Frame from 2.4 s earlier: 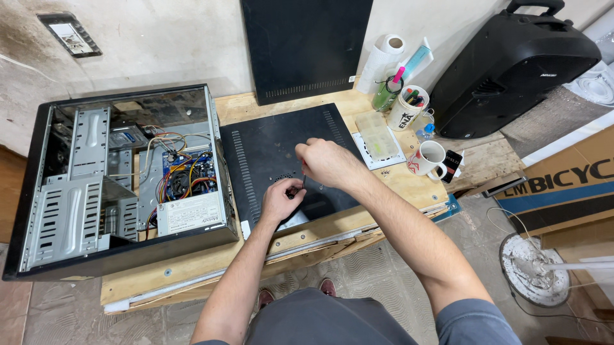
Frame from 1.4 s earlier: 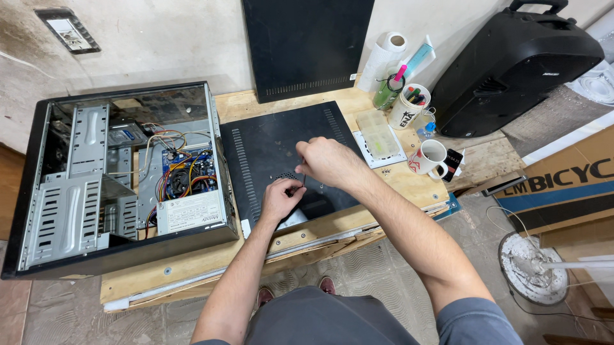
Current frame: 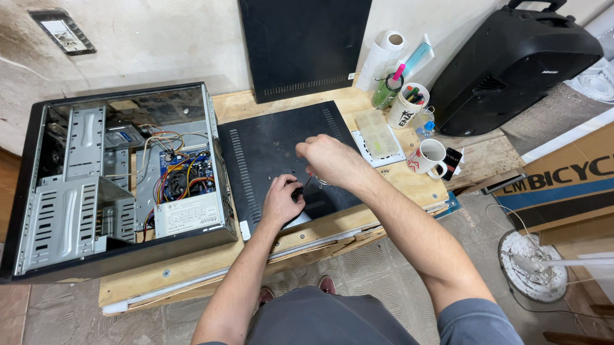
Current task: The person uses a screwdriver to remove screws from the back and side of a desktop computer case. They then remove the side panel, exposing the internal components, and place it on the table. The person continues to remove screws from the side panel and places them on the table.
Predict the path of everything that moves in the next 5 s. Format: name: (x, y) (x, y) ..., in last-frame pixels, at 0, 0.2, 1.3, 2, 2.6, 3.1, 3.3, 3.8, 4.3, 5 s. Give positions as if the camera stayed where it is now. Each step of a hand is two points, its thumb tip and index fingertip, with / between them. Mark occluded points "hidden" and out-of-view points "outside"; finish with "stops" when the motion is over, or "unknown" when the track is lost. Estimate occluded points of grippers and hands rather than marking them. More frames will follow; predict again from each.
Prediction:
red-handled screwdriver: (310, 176) (312, 176) (304, 179) (299, 184) stops
small metal screw: hidden hidden hidden (297, 189) (334, 169) (391, 174) (387, 171) (384, 172) stops
right hand: (311, 169)/(303, 158) (312, 168)/(304, 156) (321, 195)/(323, 187) (300, 192)/(299, 185) (340, 176)/(335, 170) (392, 181)/(391, 175) (390, 176)/(388, 171) (386, 177)/(385, 175) (387, 176)/(386, 174) (385, 172)/(382, 169)

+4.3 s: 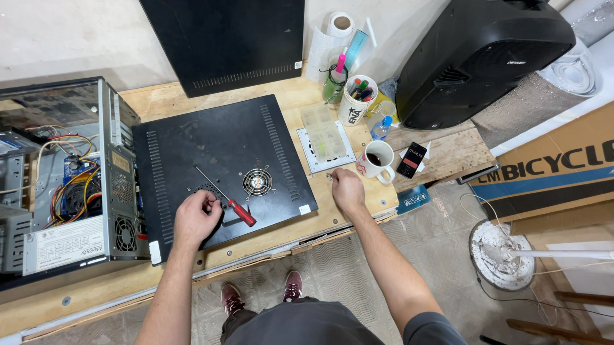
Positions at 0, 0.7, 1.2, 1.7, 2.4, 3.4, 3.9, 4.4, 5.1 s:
red-handled screwdriver: (226, 196) (226, 196) (226, 196) (226, 196) (228, 189) (179, 167) (176, 179) (166, 183) (168, 183)
left hand: (218, 202)/(213, 202) (218, 202)/(213, 202) (215, 200)/(211, 200) (200, 193)/(199, 193) (172, 228)/(171, 204) (182, 192)/(183, 178) (188, 189)/(190, 181) stops
right hand: (335, 179)/(335, 177) (333, 175)/(330, 172) (330, 166)/(326, 160) (236, 213)/(239, 203) (237, 204)/(241, 195) (154, 164)/(167, 156) (147, 180)/(152, 158) (130, 189)/(134, 167) (135, 184)/(148, 165)

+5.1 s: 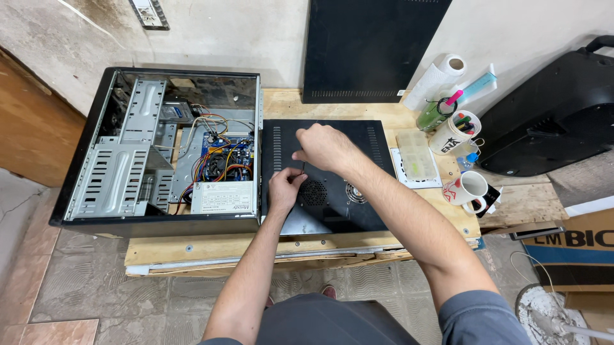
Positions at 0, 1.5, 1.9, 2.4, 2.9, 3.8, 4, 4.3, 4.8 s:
red-handled screwdriver: (303, 166) (315, 159) (310, 160) (308, 160) (307, 164) (341, 159) (340, 175) (326, 188) (328, 183)
left hand: (306, 176)/(301, 171) (300, 175)/(306, 171) (301, 175)/(306, 172) (301, 176)/(306, 173) (305, 178)/(305, 172) (302, 180)/(297, 181) (299, 182)/(296, 181) (298, 184)/(295, 183) (310, 192)/(306, 192)
right hand: (298, 158)/(307, 146) (315, 148)/(317, 144) (308, 150)/(311, 144) (306, 154)/(307, 145) (308, 157)/(306, 148) (350, 162)/(353, 155) (349, 183)/(355, 177) (330, 210)/(338, 204) (318, 197)/(317, 193)

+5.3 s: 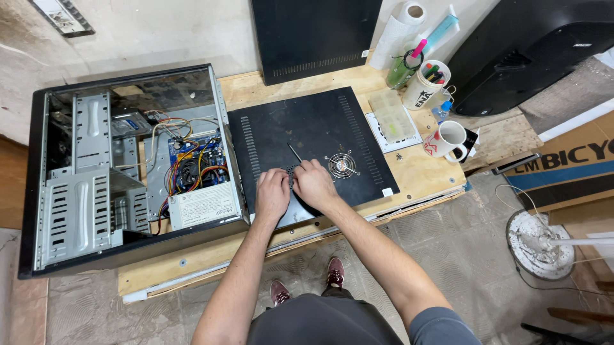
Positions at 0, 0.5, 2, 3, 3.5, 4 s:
red-handled screwdriver: (296, 155) (296, 155) (296, 155) (301, 167) (285, 163) (280, 168)
small metal screw: (292, 178) (381, 166) (403, 154) hidden hidden hidden
left hand: (287, 178)/(287, 178) (287, 181)/(287, 179) (283, 180)/(283, 178) (274, 175)/(282, 171) (276, 176)/(284, 174) (285, 185)/(287, 181)
right hand: (294, 180)/(298, 178) (383, 165)/(380, 161) (397, 151)/(395, 142) (299, 154)/(305, 153) (278, 160)/(280, 153) (269, 169)/(267, 144)

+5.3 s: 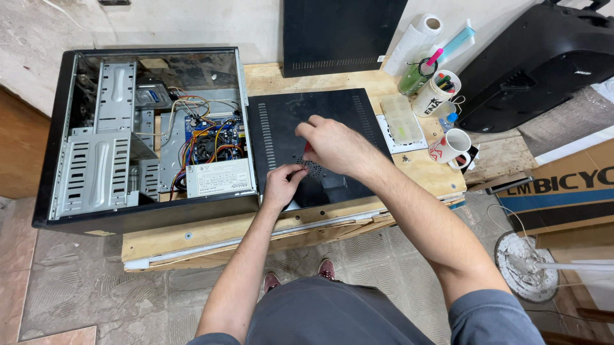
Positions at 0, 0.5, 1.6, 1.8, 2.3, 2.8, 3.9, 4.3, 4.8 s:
red-handled screwdriver: (306, 153) (294, 157) (280, 146) (289, 133) (292, 138) (296, 137) (304, 146) (305, 146) (308, 149)
left hand: (306, 171)/(306, 166) (308, 171)/(298, 172) (296, 161)/(299, 161) (295, 162)/(297, 158) (297, 163)/(298, 159) (299, 162)/(301, 158) (301, 167)/(306, 153) (301, 166)/(306, 158) (300, 168)/(304, 164)
right hand: (307, 155)/(302, 137) (319, 160)/(313, 152) (303, 178)/(303, 173) (301, 182)/(304, 178) (298, 179)/(299, 173) (307, 177)/(303, 171) (298, 176)/(297, 171) stops

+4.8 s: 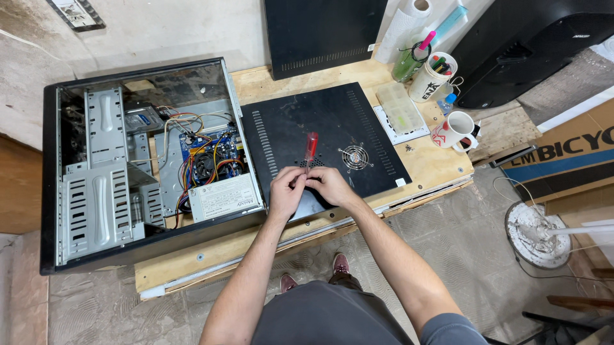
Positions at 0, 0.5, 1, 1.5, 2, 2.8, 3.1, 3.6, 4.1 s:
red-handled screwdriver: (310, 154) (298, 151) (270, 153) (330, 155) (322, 151) (321, 154) (329, 152) (329, 152) (323, 139)
small metal screw: hidden hidden (310, 183) (368, 156) (415, 147) (413, 146) hidden hidden hidden
left hand: (304, 175)/(308, 170) (304, 173)/(302, 169) (294, 172)/(293, 163) (315, 179)/(310, 179) (312, 175)/(306, 181) (312, 187)/(317, 185) (339, 195)/(325, 175) (329, 212)/(326, 176) (332, 184)/(327, 154)
right hand: (301, 182)/(299, 181) (303, 187)/(306, 183) (312, 186)/(313, 182) (373, 159)/(369, 155) (418, 153)/(416, 145) (416, 146)/(414, 142) (384, 163)/(382, 154) (362, 201)/(345, 177) (361, 171)/(353, 154)

